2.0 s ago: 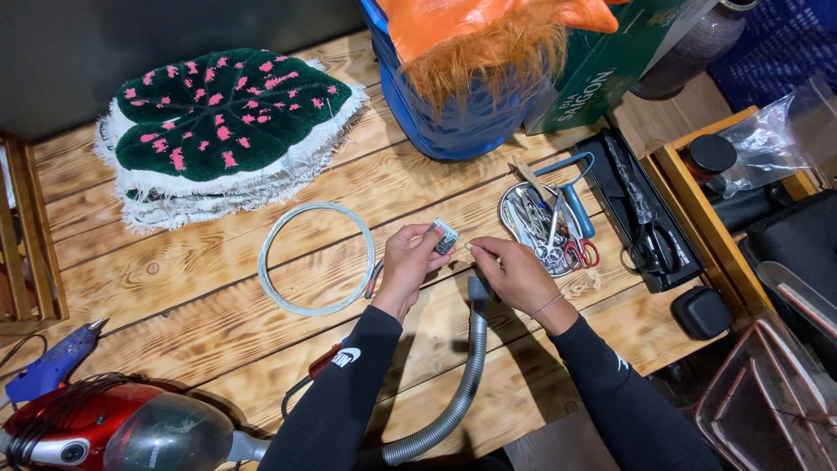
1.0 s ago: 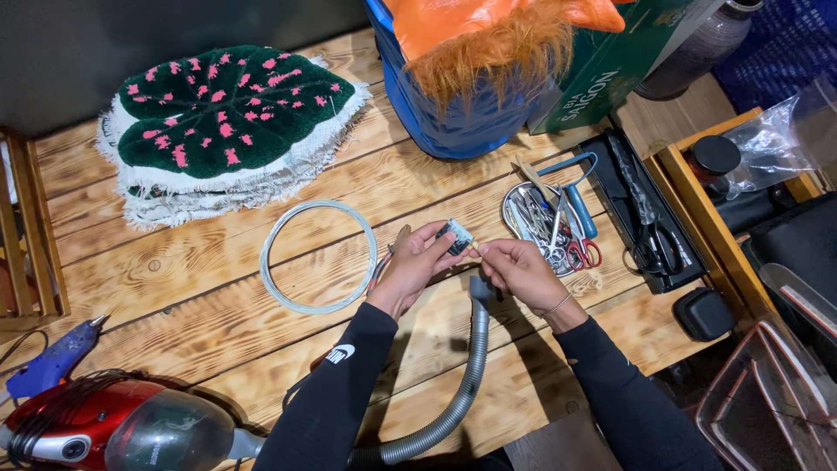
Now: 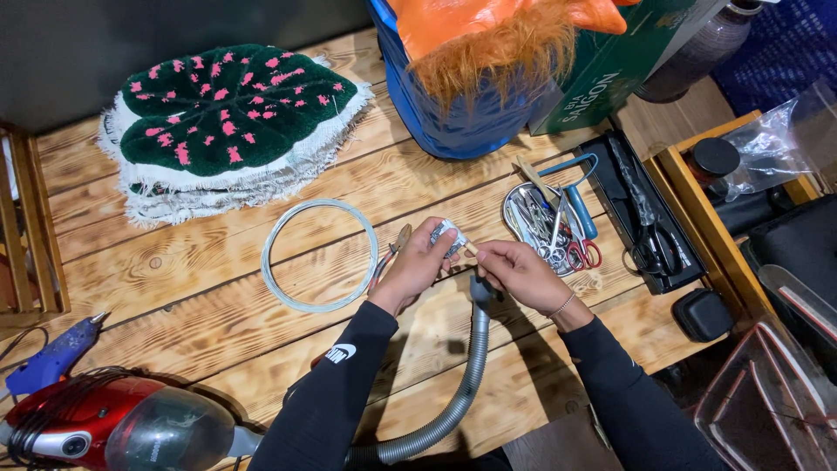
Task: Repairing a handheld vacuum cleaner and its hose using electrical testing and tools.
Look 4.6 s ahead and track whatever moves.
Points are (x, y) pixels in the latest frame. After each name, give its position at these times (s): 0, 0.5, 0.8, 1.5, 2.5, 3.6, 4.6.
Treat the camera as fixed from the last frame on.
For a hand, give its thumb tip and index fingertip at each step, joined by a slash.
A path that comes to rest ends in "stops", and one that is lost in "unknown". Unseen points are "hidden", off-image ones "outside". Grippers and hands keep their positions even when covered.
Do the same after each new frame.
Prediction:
metal clipper blade head: (447, 238) (446, 234) (444, 230) (434, 227) (440, 229) (442, 240) (445, 251)
thin wooden-handled pick tool: (476, 251) (480, 255) (476, 254) (519, 216) (497, 234) (481, 298) (482, 299)
left hand: (456, 233)/(459, 233) (451, 225)/(456, 228) (449, 223)/(453, 227) (429, 215)/(442, 217) (446, 224)/(451, 229) (439, 231)/(452, 240) (440, 239)/(451, 252)
right hand: (479, 257)/(470, 265) (472, 259)/(469, 244) (473, 261)/(472, 246) (500, 234)/(495, 238) (474, 239)/(477, 235) (468, 286)/(466, 275) (473, 293)/(475, 284)

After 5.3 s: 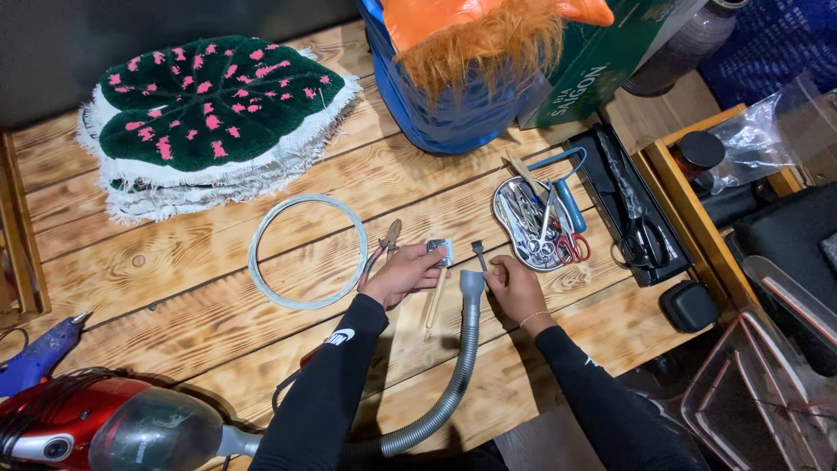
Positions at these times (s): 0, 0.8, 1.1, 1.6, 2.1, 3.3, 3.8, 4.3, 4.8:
metal clipper blade head: (439, 253) (467, 252) (469, 255) (471, 255) (472, 253) (466, 250) (472, 252) stops
thin wooden-handled pick tool: (435, 298) hidden hidden hidden hidden hidden (448, 255) (442, 254) (437, 252)
small black cleaning brush: (483, 260) (494, 258) (500, 255) (507, 243) (498, 246) stops
left hand: (443, 251)/(448, 257) (462, 249)/(465, 252) (465, 252)/(467, 254) (465, 255)/(466, 253) (465, 254)/(466, 252) (456, 246)/(460, 249) (459, 244)/(465, 247) (457, 247)/(467, 250) (458, 251)/(465, 254)
right hand: (488, 271)/(494, 261) (493, 279)/(501, 275) (505, 274)/(514, 271) (522, 250)/(518, 250) (505, 252)/(504, 249) (522, 246)/(516, 251) stops

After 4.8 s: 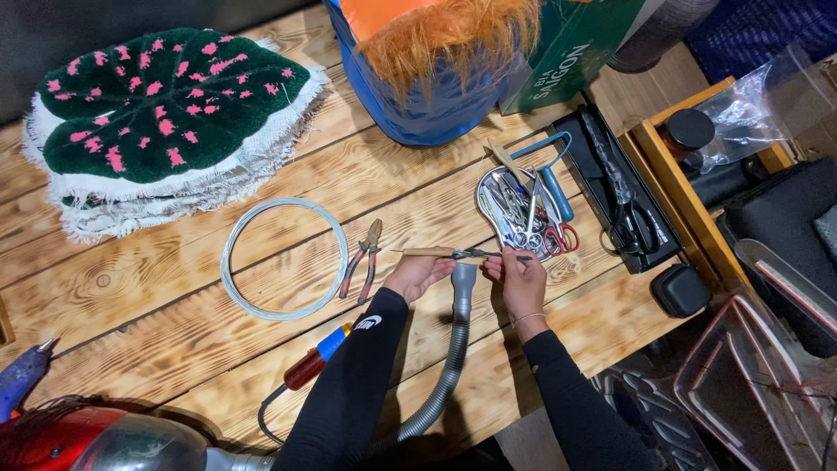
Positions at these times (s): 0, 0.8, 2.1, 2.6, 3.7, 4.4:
metal clipper blade head: (459, 254) (461, 255) (458, 262) (456, 253) (449, 234) (451, 235)
thin wooden-handled pick tool: (424, 251) (421, 251) (415, 247) (426, 224) (499, 231) (497, 254)
left hand: (445, 249)/(452, 252) (447, 250)/(453, 252) (442, 252)/(458, 255) (442, 250)/(462, 245) (444, 243)/(451, 229) (443, 235)/(446, 215)
right hand: (507, 247)/(504, 253) (511, 253)/(506, 260) (479, 271)/(476, 258) (468, 270)/(466, 259) (482, 231)/(478, 229) (478, 249)/(478, 237)

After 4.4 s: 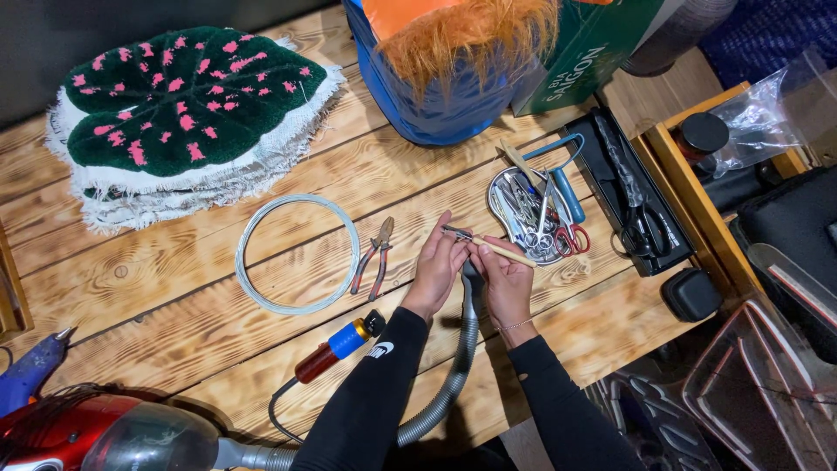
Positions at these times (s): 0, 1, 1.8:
thin wooden-handled pick tool: (504, 253) (517, 264) (513, 272)
left hand: (448, 233)/(452, 213) (465, 246)/(458, 223) (466, 246)/(454, 220)
right hand: (484, 248)/(484, 236) (500, 256)/(497, 248) (495, 259)/(495, 258)

